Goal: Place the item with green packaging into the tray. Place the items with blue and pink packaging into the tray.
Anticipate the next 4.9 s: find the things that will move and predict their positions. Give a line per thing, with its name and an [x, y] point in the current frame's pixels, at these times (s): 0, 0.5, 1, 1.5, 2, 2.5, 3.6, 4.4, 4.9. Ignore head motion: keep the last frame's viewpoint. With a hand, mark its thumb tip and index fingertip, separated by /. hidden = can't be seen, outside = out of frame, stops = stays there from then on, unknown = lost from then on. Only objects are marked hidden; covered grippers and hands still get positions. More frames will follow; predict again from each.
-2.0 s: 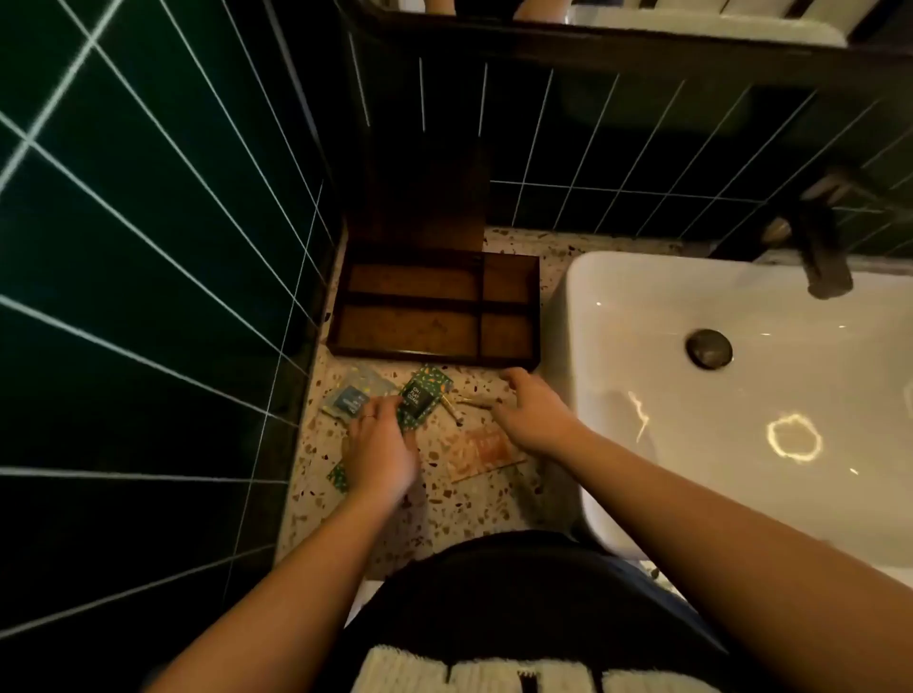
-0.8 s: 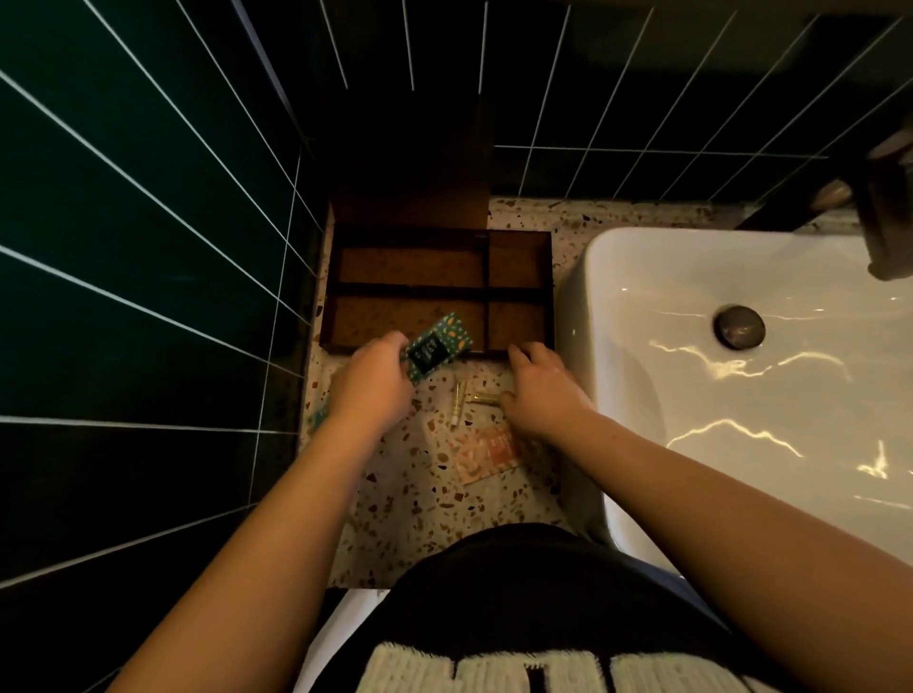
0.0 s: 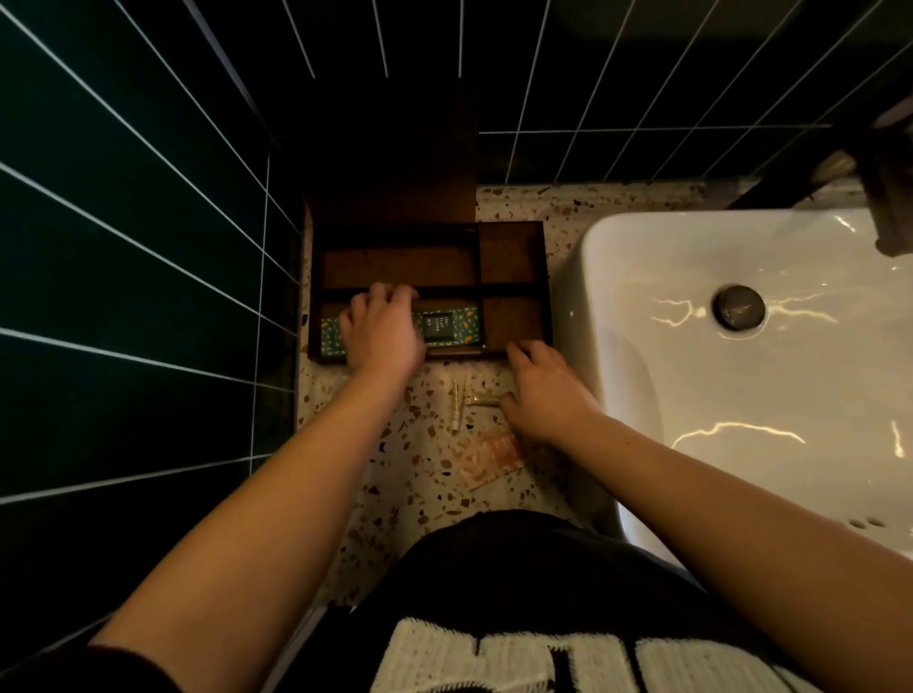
green patterned packet: [399, 330] [401, 321] [402, 311] stops
small blue sachet: [337, 418] [337, 418] [337, 418] [354, 408] [372, 414] [363, 350] [354, 316] [347, 314] [346, 326]
pink patterned sachet: [489, 457] [489, 457] [489, 457] [481, 461] [484, 465] [455, 390] [390, 318] [386, 324] [406, 347]
left hand: [412, 326]/[411, 293] [437, 342]/[425, 324] [404, 343]/[395, 329] [366, 432]/[332, 390] [382, 422]/[363, 413] [360, 347]/[357, 334] [354, 331]/[345, 300] [359, 339]/[356, 307] [441, 376]/[434, 365]
right hand: [502, 393]/[511, 340] [503, 395]/[510, 340] [500, 395]/[489, 350] [509, 461]/[497, 428] [500, 456]/[494, 435] [480, 383]/[470, 381] [424, 322]/[414, 297] [435, 357]/[411, 331] [494, 400]/[484, 372]

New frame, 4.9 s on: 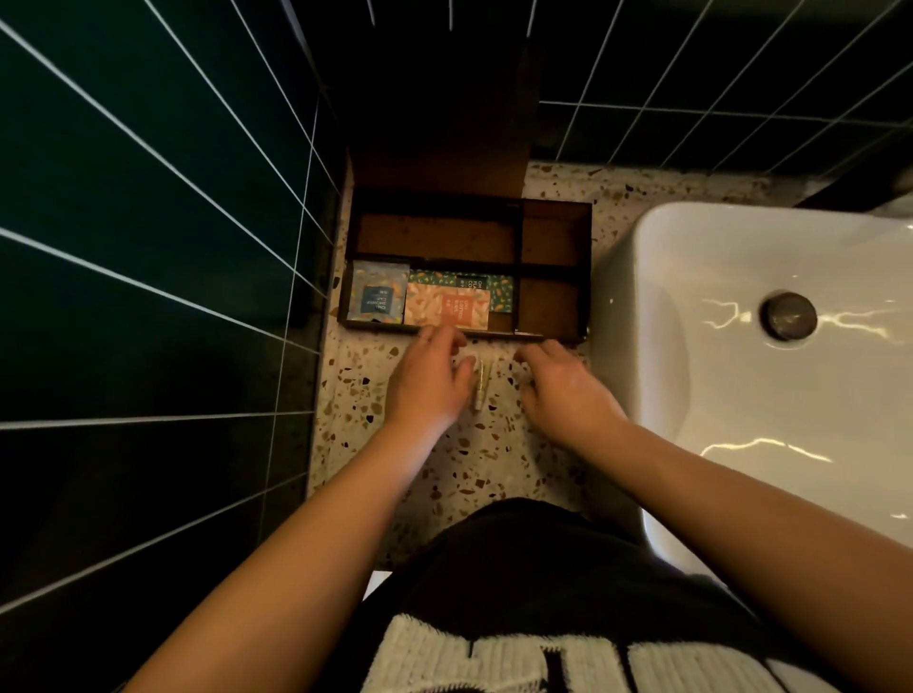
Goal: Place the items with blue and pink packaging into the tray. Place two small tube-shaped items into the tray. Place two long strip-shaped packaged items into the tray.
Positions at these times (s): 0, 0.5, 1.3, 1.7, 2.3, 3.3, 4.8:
small pale tube: [481, 384] [484, 373] [465, 342] [470, 284] [493, 306] stops
small pale tube: hidden hidden [533, 363] [516, 286] [506, 305] stops
left hand: [469, 354]/[464, 342] [486, 383]/[481, 363] [471, 352]/[471, 321] [476, 279]/[479, 278] [485, 283]/[489, 274] [648, 396]/[655, 393] outside
right hand: [523, 383]/[515, 354] [553, 413]/[537, 387] [525, 364]/[522, 351] [532, 253]/[526, 251] [515, 279]/[504, 268] [733, 400]/[721, 386] outside

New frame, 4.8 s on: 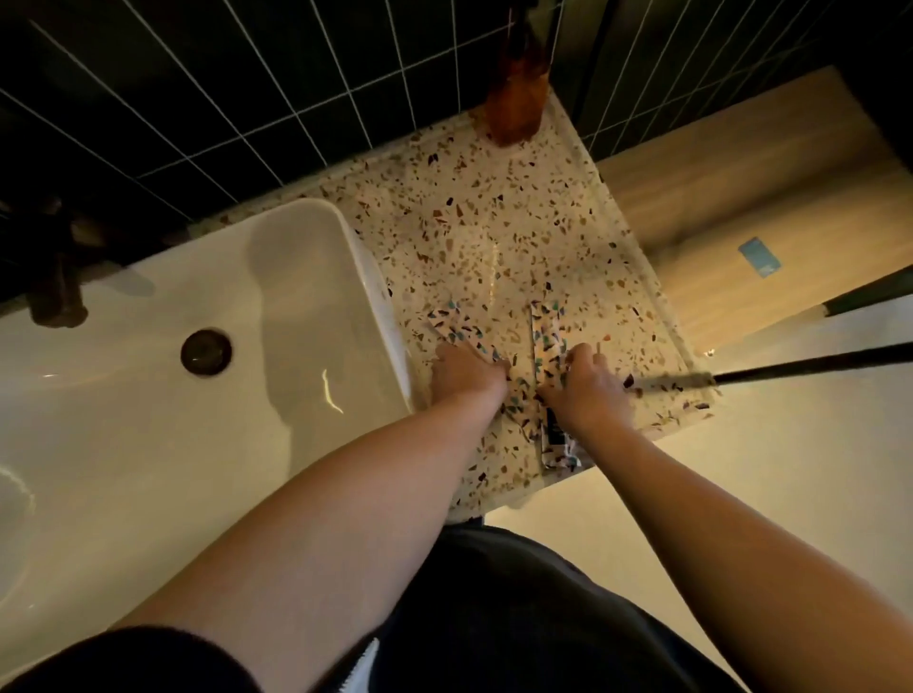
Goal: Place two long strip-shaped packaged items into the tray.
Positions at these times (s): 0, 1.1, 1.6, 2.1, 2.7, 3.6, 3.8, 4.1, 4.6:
long patterned packet with blue label: [459, 340] [205, 403] outside outside outside outside outside outside outside
long patterned packet with dark label: [552, 386] [367, 355] outside outside outside outside outside outside outside
left hand: [503, 356]/[446, 352] [284, 368]/[269, 373] outside outside outside outside outside outside outside
right hand: [547, 385]/[570, 368] [360, 351]/[379, 363] outside outside outside outside outside outside outside

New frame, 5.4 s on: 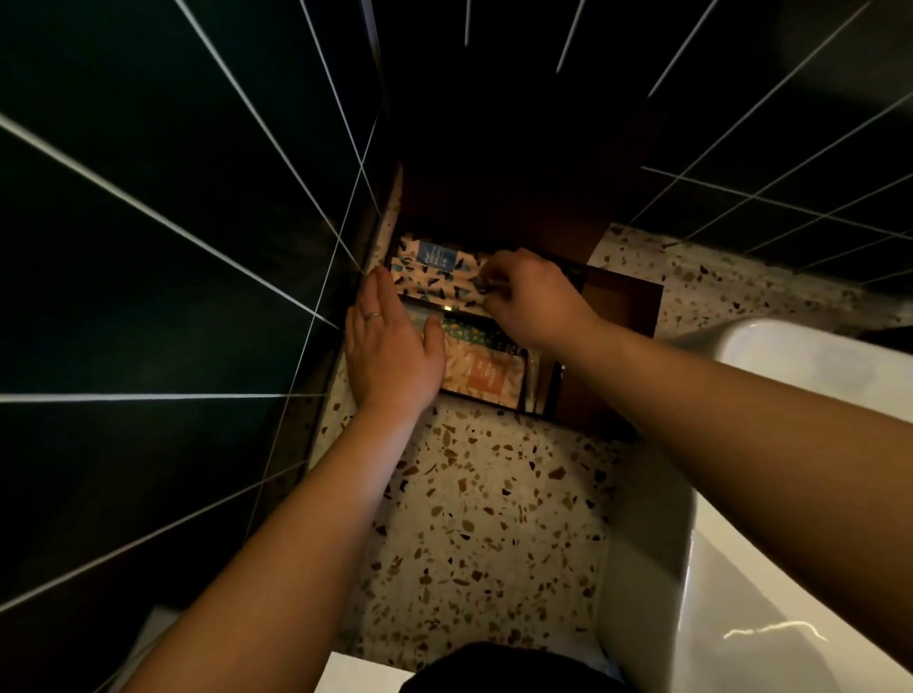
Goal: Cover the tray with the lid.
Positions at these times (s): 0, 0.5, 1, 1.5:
long patterned packet with dark label: [468, 293] [485, 301] [485, 301] hidden
dark wooden tray lid: [514, 171] [514, 171] [514, 172] [476, 280]
left hand: [433, 315]/[378, 265] [435, 251]/[396, 199] [422, 196]/[395, 167] [324, 243]/[391, 243]
right hand: [491, 298]/[484, 275] [595, 251]/[633, 194] [607, 237]/[628, 195] [596, 319]/[594, 312]

